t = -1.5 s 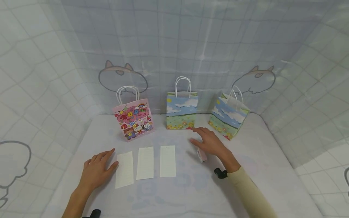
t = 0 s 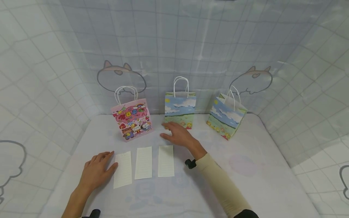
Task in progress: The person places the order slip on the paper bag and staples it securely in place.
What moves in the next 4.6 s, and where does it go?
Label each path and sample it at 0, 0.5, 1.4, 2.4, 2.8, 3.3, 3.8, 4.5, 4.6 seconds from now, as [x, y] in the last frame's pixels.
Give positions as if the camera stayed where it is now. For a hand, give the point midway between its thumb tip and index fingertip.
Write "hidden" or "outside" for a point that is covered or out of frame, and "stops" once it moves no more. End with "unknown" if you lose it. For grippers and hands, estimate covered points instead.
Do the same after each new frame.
right hand: [156, 131] [149, 128] [144, 116] [140, 106] [137, 109] [138, 113] stops

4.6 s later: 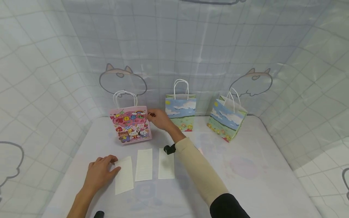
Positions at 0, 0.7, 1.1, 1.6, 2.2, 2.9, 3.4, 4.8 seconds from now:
pink cartoon paper bag: [131, 125] [142, 130] [160, 140] [173, 154] [181, 161] [184, 163] stops
white order slip: [124, 175] [126, 175] [125, 175] [125, 175] [126, 173] [136, 158] [150, 160] [181, 163]
left hand: [112, 166] [113, 165] [113, 165] [113, 164] [115, 162] [120, 155] [133, 154] [169, 158]
right hand: [140, 116] [154, 122] [172, 132] [187, 148] [196, 158] [199, 159] stops

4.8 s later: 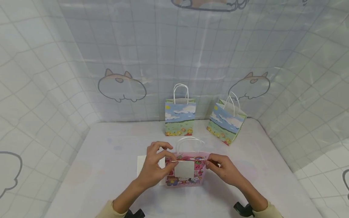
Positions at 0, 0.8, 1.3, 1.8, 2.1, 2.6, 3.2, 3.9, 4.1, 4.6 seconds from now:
left hand: [172, 164] [171, 159] stops
right hand: [201, 165] [200, 166] [200, 165] [200, 166] [199, 165] [195, 163] [191, 159] stops

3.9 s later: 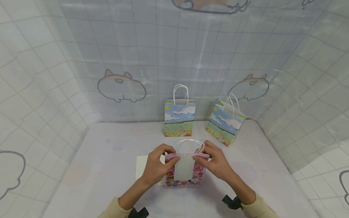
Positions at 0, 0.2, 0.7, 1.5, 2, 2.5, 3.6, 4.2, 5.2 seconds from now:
pink cartoon paper bag: [185, 171] [186, 171] [185, 171] [178, 171] [175, 171] stops
white order slip: [184, 168] [184, 168] [184, 168] [177, 168] [174, 167] stops
small pink stapler: hidden hidden hidden hidden [200, 161] [200, 161] [202, 161] [203, 159] [204, 138]
left hand: [172, 157] [172, 157] [171, 159] [164, 159] [161, 159] stops
right hand: [190, 159] [190, 159] [191, 160] [197, 162] [200, 163] [199, 163] [199, 167] [201, 163] [202, 142]

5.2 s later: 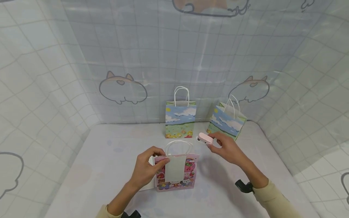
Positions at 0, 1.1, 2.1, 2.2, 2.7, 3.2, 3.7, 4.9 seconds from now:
small pink stapler: [205, 139] [200, 137] [191, 143] [190, 143] [187, 145] [187, 148] [187, 147] [178, 152]
right hand: [203, 143] [197, 139] [189, 143] [188, 143] [185, 144] [183, 146] [183, 145] [169, 153]

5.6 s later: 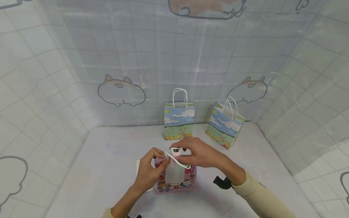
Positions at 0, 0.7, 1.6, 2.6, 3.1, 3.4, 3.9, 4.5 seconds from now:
left hand: [161, 162] [162, 161] [170, 161] stops
right hand: [167, 155] [170, 156] [170, 157] [173, 163] [173, 163] stops

